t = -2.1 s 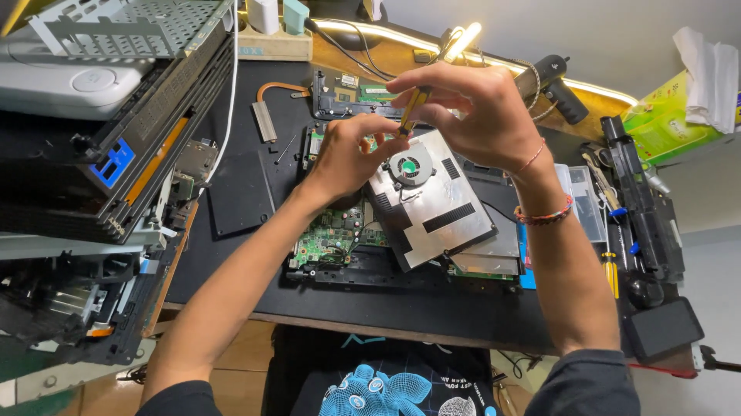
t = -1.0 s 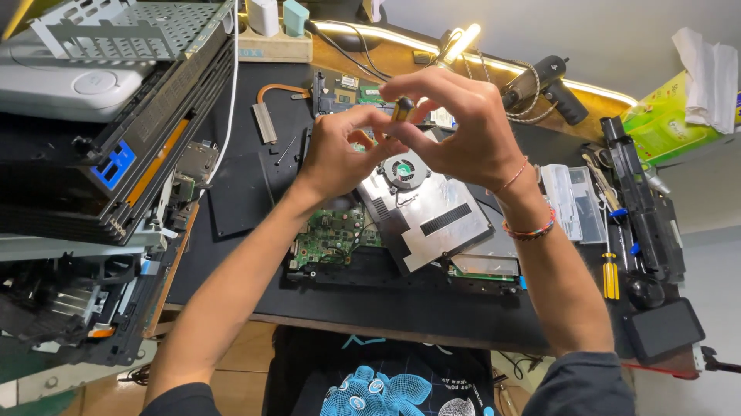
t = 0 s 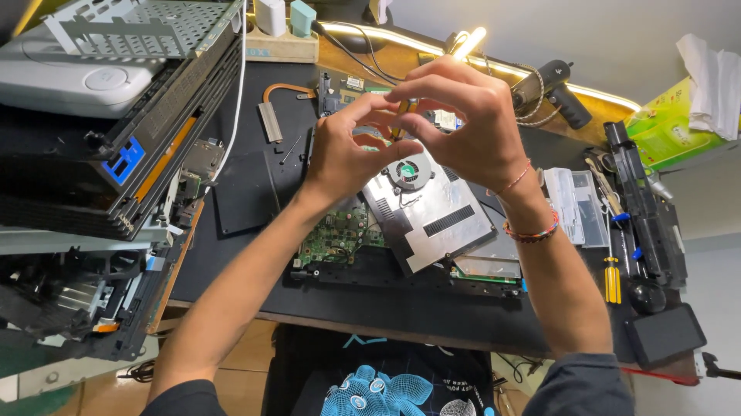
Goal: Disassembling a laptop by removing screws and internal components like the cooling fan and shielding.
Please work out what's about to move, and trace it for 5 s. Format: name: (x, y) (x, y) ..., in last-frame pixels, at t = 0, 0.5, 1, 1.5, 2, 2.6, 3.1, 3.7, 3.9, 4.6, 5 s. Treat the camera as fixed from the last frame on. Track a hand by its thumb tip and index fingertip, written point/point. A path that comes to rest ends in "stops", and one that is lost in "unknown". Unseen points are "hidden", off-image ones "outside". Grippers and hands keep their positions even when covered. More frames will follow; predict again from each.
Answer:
yellow and black screwdriver: (401, 120) (402, 124) (416, 123) (408, 121) (374, 83) (367, 122) (384, 129) (539, 160) (559, 175) (606, 181) (601, 165)
laptop cooling fan: (409, 172) (409, 172) (409, 172) (409, 172) (409, 172) (415, 163) (455, 163) (583, 207) (622, 221) (649, 228) (629, 209)
left hand: (421, 148)/(404, 106) (408, 143)/(413, 117) (403, 142)/(407, 131) (416, 153)/(408, 137) (381, 106)/(377, 103) (373, 171)/(357, 142) (388, 173)/(371, 155) (532, 199)/(520, 187) (547, 212)/(537, 199) (578, 210)/(583, 206) (607, 198)/(590, 192)
right hand: (392, 113)/(393, 99) (401, 117)/(398, 94) (416, 112)/(397, 100) (408, 120)/(395, 89) (398, 151)/(411, 109) (399, 173)/(419, 132) (441, 174)/(457, 134) (555, 215)/(588, 180) (593, 225)/(627, 202) (624, 230)/(658, 208) (629, 209)/(641, 189)

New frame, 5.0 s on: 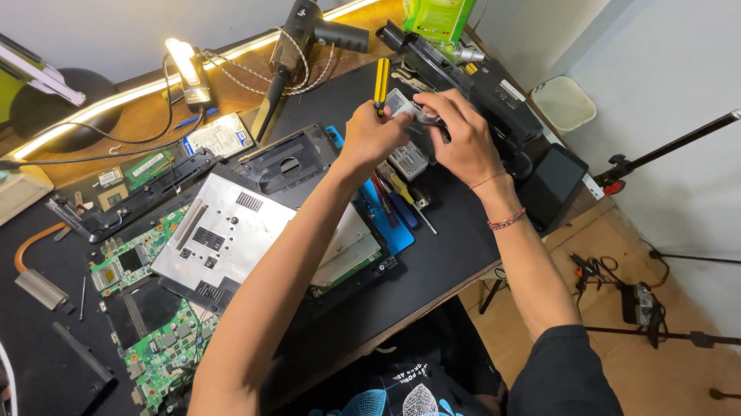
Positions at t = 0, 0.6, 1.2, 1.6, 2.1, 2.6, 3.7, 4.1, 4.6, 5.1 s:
yellow and black screwdriver: (381, 90) (370, 86) (368, 88) (367, 87) (371, 89) (320, 102) (319, 99) (369, 95) (295, 123) (176, 190)
laptop cooling fan: (424, 120) (418, 124) (412, 130) (412, 129) (416, 132) (363, 158) (351, 167) (392, 157) stops
silver vented metal cover panel: (235, 243) (235, 243) (235, 243) (235, 243) (235, 243) (235, 243) (235, 243) (235, 243) (235, 243) (247, 258)
left hand: (407, 118)/(394, 120) (397, 121)/(384, 116) (398, 125)/(385, 120) (398, 124)/(386, 118) (396, 131)/(390, 127) (325, 150)/(332, 142) (325, 151)/(323, 138) (374, 138)/(372, 133) (300, 162)/(292, 161) (195, 240)/(172, 225)
right hand: (426, 119)/(413, 99) (430, 135)/(457, 84) (412, 152)/(424, 109) (433, 114)/(424, 107) (433, 129)/(429, 120) (376, 162)/(370, 124) (348, 197)/(344, 155) (395, 185)/(395, 138) (356, 188)/(358, 156) (264, 275)/(249, 198)

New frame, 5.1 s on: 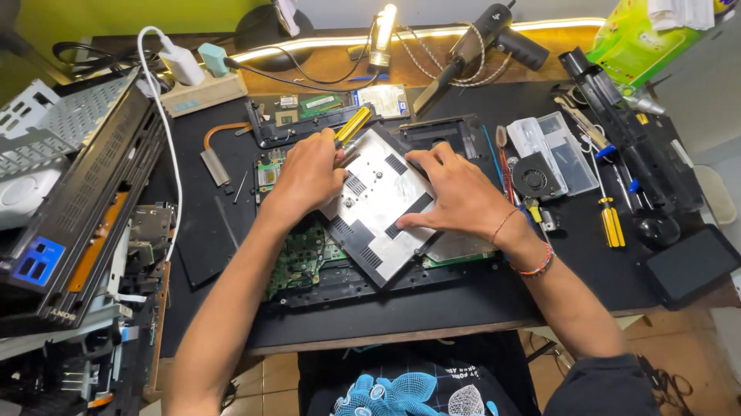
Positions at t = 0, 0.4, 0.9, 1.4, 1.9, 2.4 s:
yellow and black screwdriver: (348, 128) (373, 77) (579, 92) (627, 119) (624, 118) (630, 120)
silver vented metal cover panel: (380, 207) (417, 184) (662, 161) (657, 164) (680, 158) (682, 158)
left hand: (343, 175)/(331, 156) (381, 136)/(372, 119) (584, 150)/(580, 133) (612, 167)/(613, 153) stops
right hand: (398, 225)/(409, 157) (464, 167)/(462, 130) (736, 159)/(732, 144) (721, 164)/(714, 159) (683, 159)/(699, 157) (686, 156)/(701, 156)

